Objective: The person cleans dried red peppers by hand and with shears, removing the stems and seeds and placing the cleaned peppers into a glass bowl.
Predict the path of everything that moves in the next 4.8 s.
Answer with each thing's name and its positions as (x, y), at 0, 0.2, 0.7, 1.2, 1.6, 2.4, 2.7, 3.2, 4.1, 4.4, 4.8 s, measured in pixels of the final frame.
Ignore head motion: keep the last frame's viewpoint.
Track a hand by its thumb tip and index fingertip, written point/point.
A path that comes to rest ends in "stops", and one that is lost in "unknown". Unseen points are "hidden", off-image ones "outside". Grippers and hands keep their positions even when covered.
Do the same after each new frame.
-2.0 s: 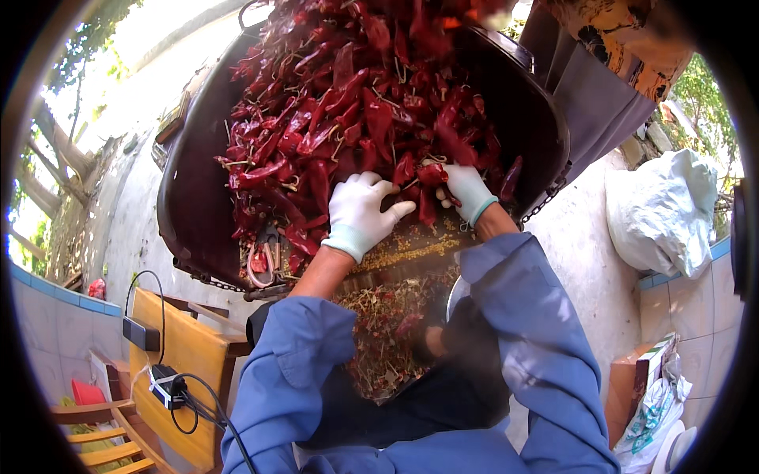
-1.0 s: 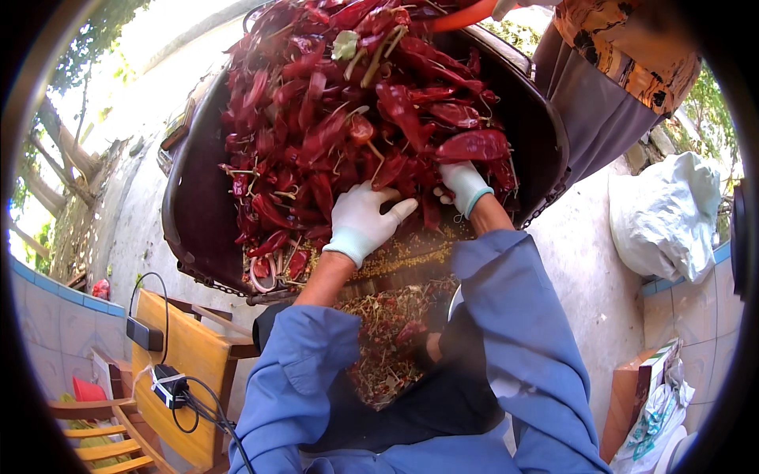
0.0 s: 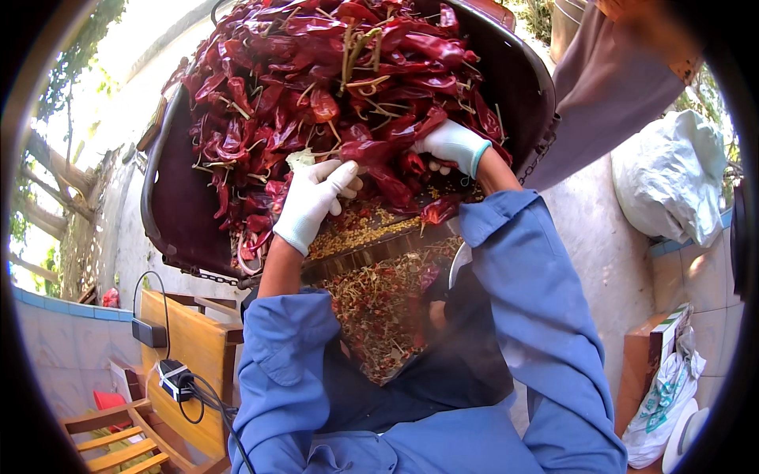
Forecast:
heap of dried red peppers: (332, 101) (332, 101) (332, 101) (332, 101) (338, 109) (323, 79) (325, 71) (335, 104) stops
small handful of dried red peppers: hidden hidden hidden hidden hidden hidden hidden (430, 136) (517, 355) (510, 350) (511, 343)
left hand: (356, 165)/(360, 174) (352, 172)/(353, 177) (350, 193)/(346, 178) (325, 209)/(313, 192) (388, 243)/(379, 195) (359, 144)/(350, 111) (353, 146)/(343, 111) (319, 191)/(314, 172) (245, 182)/(246, 163) (222, 192)/(230, 175) (201, 200)/(230, 172)
right hand: (410, 146)/(409, 145) (419, 163)/(417, 156) (423, 180)/(429, 177) (415, 188)/(427, 194) (407, 191)/(422, 196) (400, 121)/(408, 122) (387, 118)/(401, 118) (411, 141)/(405, 135) (521, 338)/(514, 339) (506, 336)/(502, 340) (518, 316)/(506, 314)

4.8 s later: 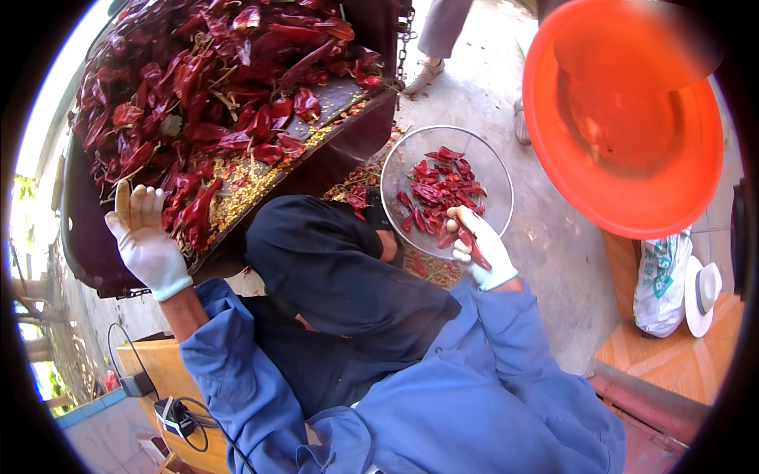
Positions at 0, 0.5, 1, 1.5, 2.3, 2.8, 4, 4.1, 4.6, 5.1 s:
small handful of dried red peppers: (470, 243) (315, 235) (196, 196) (186, 234) (220, 241) (271, 239) (506, 226) (496, 238) (501, 184) hidden
left hand: (110, 220)/(126, 182) (114, 221)/(124, 182) (110, 226)/(116, 189) (155, 253)/(161, 208) (208, 245)/(218, 233) (172, 253)/(192, 225) (478, 207)/(474, 177) (457, 213)/(457, 196) (221, 261)/(227, 251) (204, 202)/(203, 191)
right hand: (465, 213)/(452, 215) (283, 246)/(280, 228) (189, 210)/(189, 188) (179, 260)/(164, 236) (212, 240)/(215, 228) (244, 184)/(235, 190) (492, 204)/(475, 193) (479, 215)/(462, 195) (485, 195)/(498, 162) (273, 117)/(256, 111)

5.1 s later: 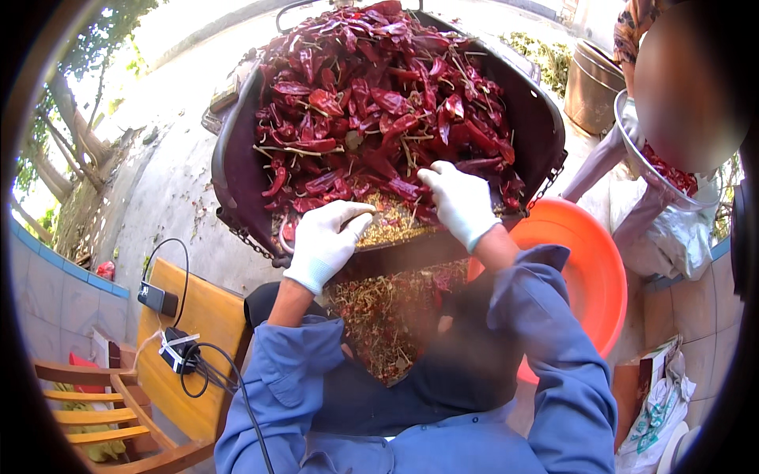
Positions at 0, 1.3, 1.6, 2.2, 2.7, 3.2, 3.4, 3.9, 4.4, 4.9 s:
dried red pepper: hidden (380, 223) (379, 226) (371, 226) (345, 234) (361, 234) (400, 241) (399, 239) (409, 250) (391, 228)
left hand: (364, 219)/(365, 210) (386, 235)/(379, 211) (386, 234)/(387, 223) (372, 222)/(379, 216) (339, 216)/(347, 199) (382, 233)/(379, 219) (407, 248)/(406, 214) (398, 247)/(397, 235) (405, 258)/(400, 252) (390, 238)/(395, 223)
right hand: (437, 190)/(427, 178) (391, 216)/(387, 202) (395, 213)/(393, 207) (466, 158)/(456, 153) (437, 221)/(443, 203) (426, 213)/(437, 207) (415, 232)/(426, 230) (404, 245)/(413, 242) (411, 249)/(418, 261) (407, 242)/(408, 214)

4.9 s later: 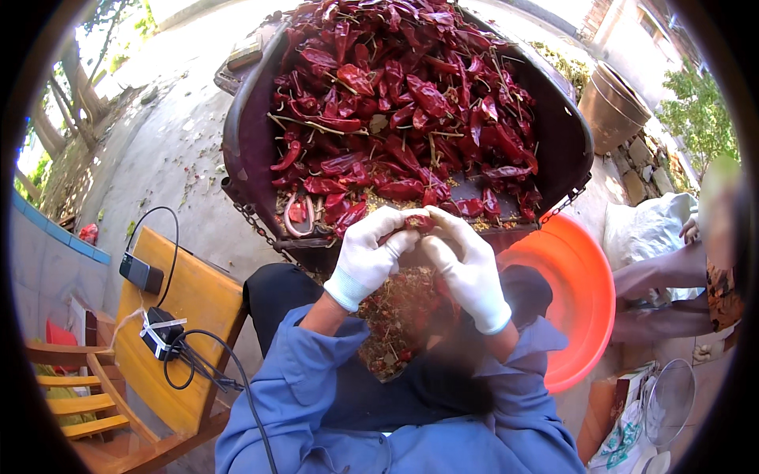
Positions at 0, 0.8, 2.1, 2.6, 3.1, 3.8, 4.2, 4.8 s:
dried red pepper: (415, 224) (574, 314) hidden hidden hidden hidden hidden hidden
few dried red pepper pods: hidden hidden (401, 251) (407, 262) (397, 266) (404, 276) stops
left hand: (413, 234)/(419, 219) (561, 242)/(557, 218) (386, 244)/(382, 245) (395, 272)/(394, 249) (377, 260)/(377, 249) (383, 260)/(388, 257) (384, 261)/(392, 261) (377, 257)/(389, 261)
right hand: (431, 240)/(434, 211) (585, 314)/(583, 292) (402, 275)/(403, 229) (408, 267)/(397, 250) (405, 275)/(406, 247) (395, 285)/(387, 284) (400, 288)/(393, 295) (400, 287)/(392, 293)

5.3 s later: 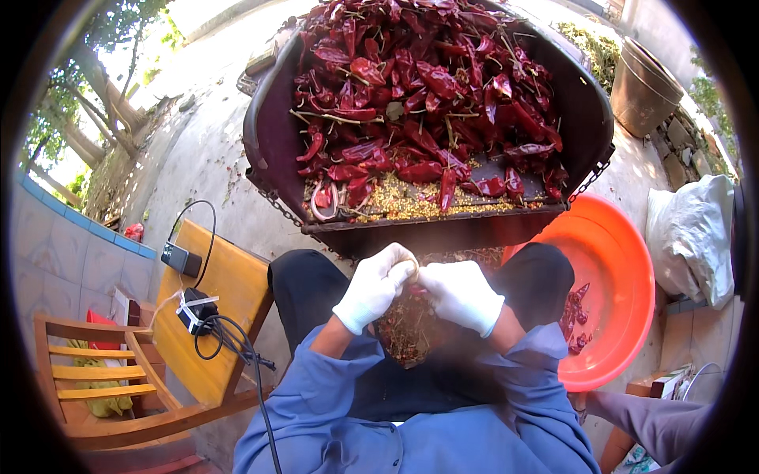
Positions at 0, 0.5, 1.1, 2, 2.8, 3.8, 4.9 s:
metal shears with pale pink loop handles: (325, 196) (325, 196) (343, 211) (377, 202) (348, 214) (378, 227) (409, 269)
few dried red pepper pods: (417, 282) (441, 244) (444, 242) (446, 237) (434, 247) (436, 247) (431, 286)
left hand: (408, 263)/(410, 268) (352, 222)/(346, 210) (350, 221)/(334, 199) (379, 160)/(376, 143) (345, 221)/(332, 195) (393, 252)/(390, 224) (404, 280)/(420, 253)
right hand: (419, 291)/(421, 285) (434, 251)/(425, 250) (435, 245)/(428, 241) (440, 242)/(434, 232) (434, 244)/(424, 240) (441, 247)/(437, 243) (427, 274)/(421, 260)

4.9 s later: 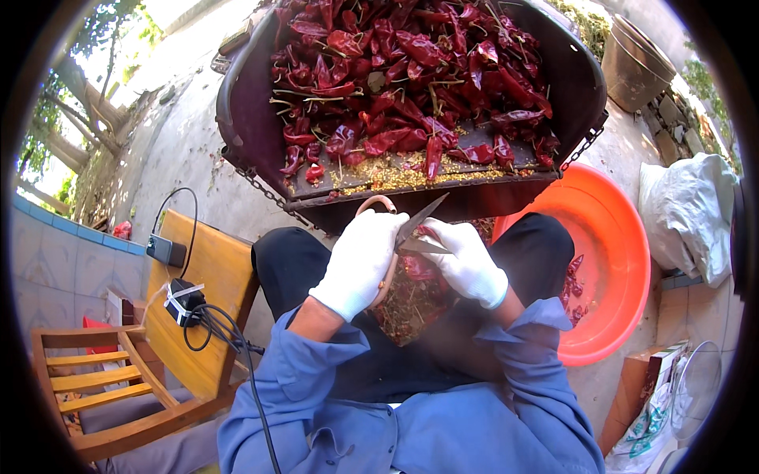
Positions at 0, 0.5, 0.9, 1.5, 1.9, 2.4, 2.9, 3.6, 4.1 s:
metal shears with pale pink loop handles: (396, 241) (397, 251) (336, 230) (353, 236) (421, 261) (404, 276) (301, 190) (320, 213) (319, 168)
few dried red pepper pods: (421, 258) (414, 258) (476, 222) (592, 258) (528, 269) (538, 264) hidden hidden hidden
left hand: (392, 253)/(407, 224) (394, 264)/(402, 239) (355, 227)/(354, 222) (381, 229)/(381, 210) (435, 273)/(439, 241) (411, 291)/(417, 256) (312, 181)/(325, 174) (302, 195)/(331, 197) (324, 164)/(323, 170)
right hand: (416, 246)/(410, 231) (418, 243)/(414, 232) (491, 199)/(475, 206) (587, 252)/(576, 238) (512, 274)/(513, 244) (533, 268)/(536, 244) (556, 258)/(560, 241) (420, 264)/(423, 257) (422, 252)/(427, 246)

